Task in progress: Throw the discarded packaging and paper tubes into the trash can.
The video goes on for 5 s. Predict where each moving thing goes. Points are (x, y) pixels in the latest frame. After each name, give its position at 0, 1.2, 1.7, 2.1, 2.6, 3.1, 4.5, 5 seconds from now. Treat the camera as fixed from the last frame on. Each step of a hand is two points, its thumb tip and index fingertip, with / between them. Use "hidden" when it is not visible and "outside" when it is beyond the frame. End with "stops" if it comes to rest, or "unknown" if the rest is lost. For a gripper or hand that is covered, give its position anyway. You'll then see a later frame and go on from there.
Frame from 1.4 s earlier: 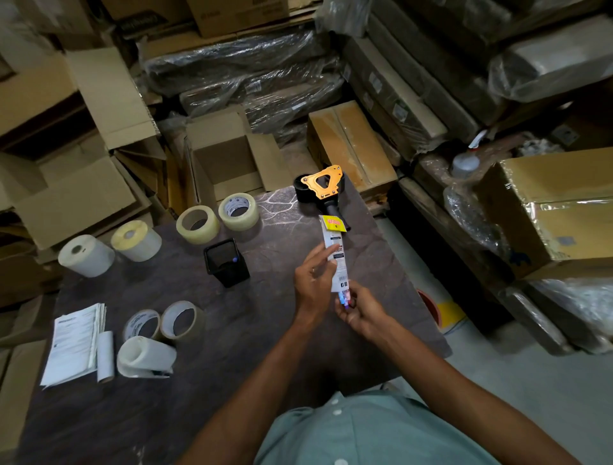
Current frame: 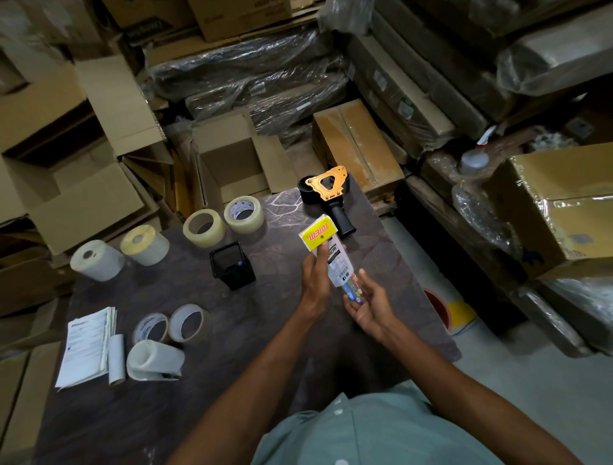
clear pen packet with yellow header: (331, 253) (294, 253) (284, 313) (251, 335) (248, 330) (246, 335) stops
bunch of colored pens: (351, 287) (339, 289) (342, 288) (319, 288) (287, 284) (229, 283) (237, 260) (231, 258)
left hand: (323, 245)/(335, 249) (274, 242)/(287, 245) (278, 302)/(278, 302) (246, 325)/(241, 317) (230, 311)/(227, 304) (210, 270)/(228, 275) (215, 235)/(230, 232) (196, 267)/(214, 268)
right hand: (358, 272)/(343, 277) (354, 300)/(350, 293) (355, 301)/(353, 295) (329, 300)/(329, 295) (295, 296)/(294, 289) (230, 293)/(228, 288) (264, 290)/(260, 299) (257, 301)/(253, 310)

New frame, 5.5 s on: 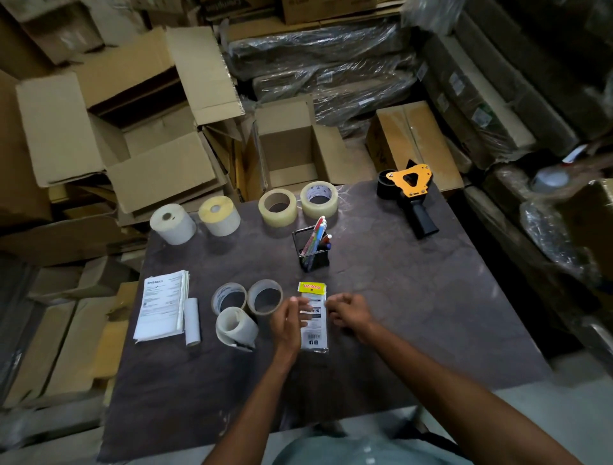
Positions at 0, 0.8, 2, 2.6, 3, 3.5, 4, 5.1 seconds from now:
clear pen packet with yellow header: (313, 317) (311, 305) (420, 295) (565, 284) (564, 302) (507, 324) (481, 333) (463, 334)
loose roll of white backing paper: (237, 328) (234, 325) (399, 298) (553, 278) (550, 290) (490, 316) (465, 323) (474, 337)
left hand: (293, 298)/(307, 306) (254, 325)/(221, 326) (409, 291)/(405, 287) (570, 269)/(558, 267) (563, 281)/(556, 281) (502, 309)/(486, 307) (477, 320)/(463, 315) (524, 292)/(510, 298)
right hand: (326, 306)/(327, 306) (308, 313)/(318, 301) (436, 294)/(433, 291) (587, 283)/(580, 278) (581, 298)/(576, 294) (521, 320)/(515, 316) (496, 331)/(490, 327) (527, 310)/(518, 308)

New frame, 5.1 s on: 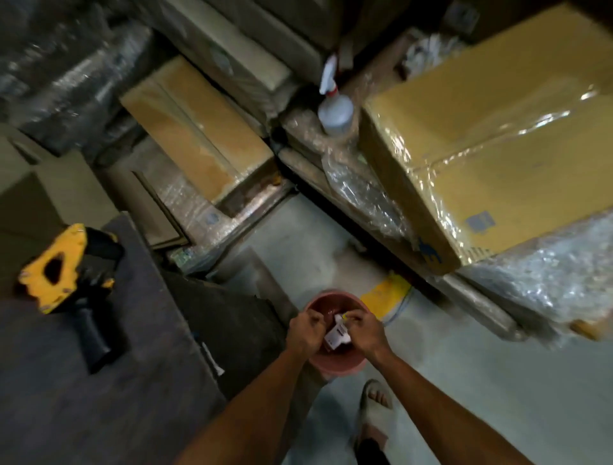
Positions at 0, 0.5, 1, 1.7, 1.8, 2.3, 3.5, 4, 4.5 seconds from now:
empty cardboard tape core: outside outside outside outside outside outside outside outside (184, 449)
empty cardboard tape core: outside outside outside outside outside outside outside outside (276, 407)
left hand: (324, 321)/(324, 321) (261, 346)/(266, 338) outside outside outside outside outside outside outside/(152, 447)
right hand: (352, 322)/(344, 321) (290, 338)/(284, 327) (126, 456)/(128, 437) outside outside outside outside outside (249, 457)/(295, 390)

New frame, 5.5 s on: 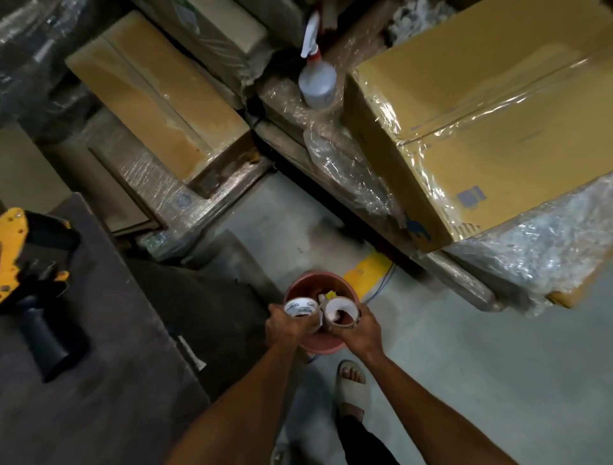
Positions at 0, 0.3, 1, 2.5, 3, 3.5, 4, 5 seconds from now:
empty cardboard tape core: (341, 314) (340, 318) (325, 323) stops
narrow white paper tube: outside outside outside outside outside outside outside (182, 390)
left hand: (320, 315)/(285, 311) (325, 309)/(289, 310) (309, 315)/(312, 319) outside outside outside outside (163, 440)/(162, 413)
right hand: (324, 326)/(349, 307) (326, 320)/(346, 308) (335, 327)/(332, 318) (101, 457)/(109, 444) outside outside outside (269, 399)/(263, 398)

